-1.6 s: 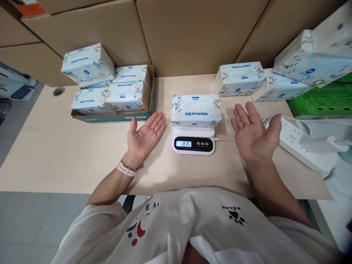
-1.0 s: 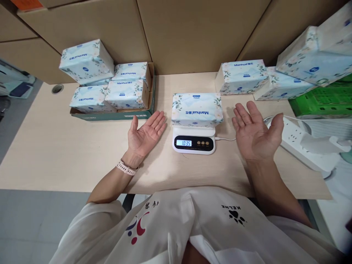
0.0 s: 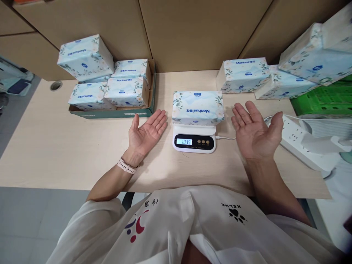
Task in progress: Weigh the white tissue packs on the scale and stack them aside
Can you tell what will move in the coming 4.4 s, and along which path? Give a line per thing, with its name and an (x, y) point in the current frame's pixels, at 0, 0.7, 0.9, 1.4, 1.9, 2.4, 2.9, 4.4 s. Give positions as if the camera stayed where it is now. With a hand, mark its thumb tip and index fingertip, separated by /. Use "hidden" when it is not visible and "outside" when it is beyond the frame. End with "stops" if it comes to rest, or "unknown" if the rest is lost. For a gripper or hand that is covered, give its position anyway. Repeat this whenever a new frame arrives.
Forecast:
white floral tissue pack: (198, 108) (198, 108) (198, 107) (124, 45) (124, 54) stops
white floral tissue pack: (244, 76) (244, 76) (244, 76) (244, 76) (244, 76) (226, 76) (215, 84) (197, 107)
left hand: (137, 112)/(160, 109) (151, 113)/(168, 110) (171, 117)/(177, 105) (103, 39)/(106, 46) (168, 51)/(171, 46) (216, 64)/(219, 69) (188, 87)/(199, 75) (139, 113)/(161, 104)
right hand: (284, 111)/(245, 103) (250, 115)/(231, 110) (220, 123)/(211, 113) (131, 54)/(135, 43) (226, 49)/(224, 43) unknown

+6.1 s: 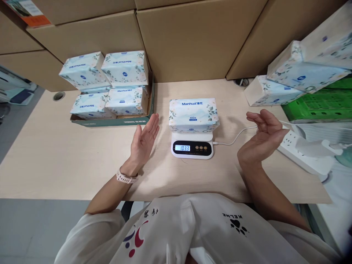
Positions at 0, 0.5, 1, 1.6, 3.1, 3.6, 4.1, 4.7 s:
white floral tissue pack: (193, 115) (193, 115) (193, 115) (193, 115) (80, 93) (80, 89) stops
white floral tissue pack: (329, 40) (329, 40) (329, 40) (329, 40) (329, 40) (329, 40) outside (199, 115)
left hand: (137, 122)/(159, 113) (138, 122)/(159, 113) (138, 122)/(159, 113) (138, 121)/(160, 113) (53, 98)/(56, 96) unknown
right hand: (291, 132)/(261, 112) (292, 133)/(261, 112) (297, 136)/(262, 111) (296, 134)/(263, 112) (96, 116)/(98, 98) unknown

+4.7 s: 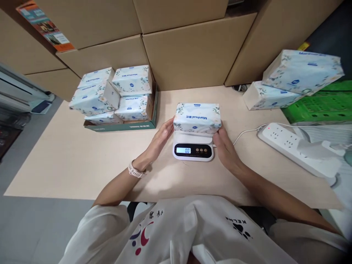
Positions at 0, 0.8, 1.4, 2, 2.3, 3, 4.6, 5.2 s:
white floral tissue pack: (197, 118) (197, 118) (197, 118) (197, 118) (197, 118) (145, 90) (127, 95) (127, 95)
white floral tissue pack: (303, 73) (303, 73) (303, 73) (303, 73) (303, 73) (303, 73) (277, 54) (194, 118)
left hand: (167, 128)/(178, 116) (143, 127)/(162, 123) (143, 126)/(162, 123) (143, 127)/(161, 123) (145, 126)/(163, 123) (130, 98)/(128, 79) (244, 67)/(254, 101) (179, 144)/(177, 119)
right hand: (213, 133)/(211, 117) (243, 130)/(235, 119) (244, 130)/(232, 120) (247, 132)/(234, 121) (243, 133)/(229, 120) (157, 111)/(166, 80) (315, 52)/(308, 46) (211, 131)/(216, 122)

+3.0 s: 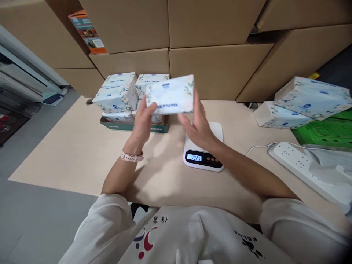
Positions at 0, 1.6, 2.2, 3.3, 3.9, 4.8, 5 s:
white floral tissue pack: (170, 95) (154, 101) stops
white floral tissue pack: (312, 98) (294, 79) (210, 127) (211, 128) (211, 128) (211, 128) (208, 126)
left hand: (159, 101)/(156, 84) (263, 86)/(271, 118) (195, 150)/(193, 125) (166, 132)/(179, 134) (166, 132)/(176, 136) (175, 133)/(183, 126) (189, 134)/(192, 116)
right hand: (178, 116)/(190, 89) (328, 81)/(322, 76) (225, 141)/(230, 133) (264, 139)/(244, 134) (267, 140)/(246, 135) (244, 140)/(234, 127) (225, 137)/(221, 125)

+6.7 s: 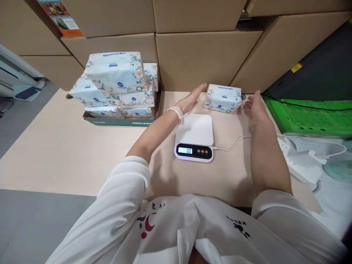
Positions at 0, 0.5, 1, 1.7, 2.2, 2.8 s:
white floral tissue pack: (223, 98) (209, 108) (200, 121) stops
left hand: (208, 83)/(207, 87) (188, 101)/(200, 103) (166, 112)/(175, 114) (151, 108)/(161, 106) (155, 111)/(164, 108) (169, 118)/(177, 116)

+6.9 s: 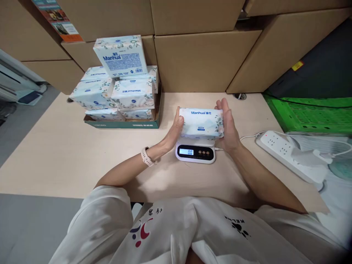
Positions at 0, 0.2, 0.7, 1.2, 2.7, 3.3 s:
left hand: (182, 113)/(181, 105) (178, 113)/(179, 105) (153, 106)/(159, 104) (157, 107)/(163, 106) (163, 112)/(173, 112) (168, 114)/(175, 115)
right hand: (229, 108)/(220, 96) (228, 112)/(221, 99) (248, 131)/(244, 116) (247, 131)/(241, 117) (242, 132)/(236, 118) (239, 130)/(231, 117)

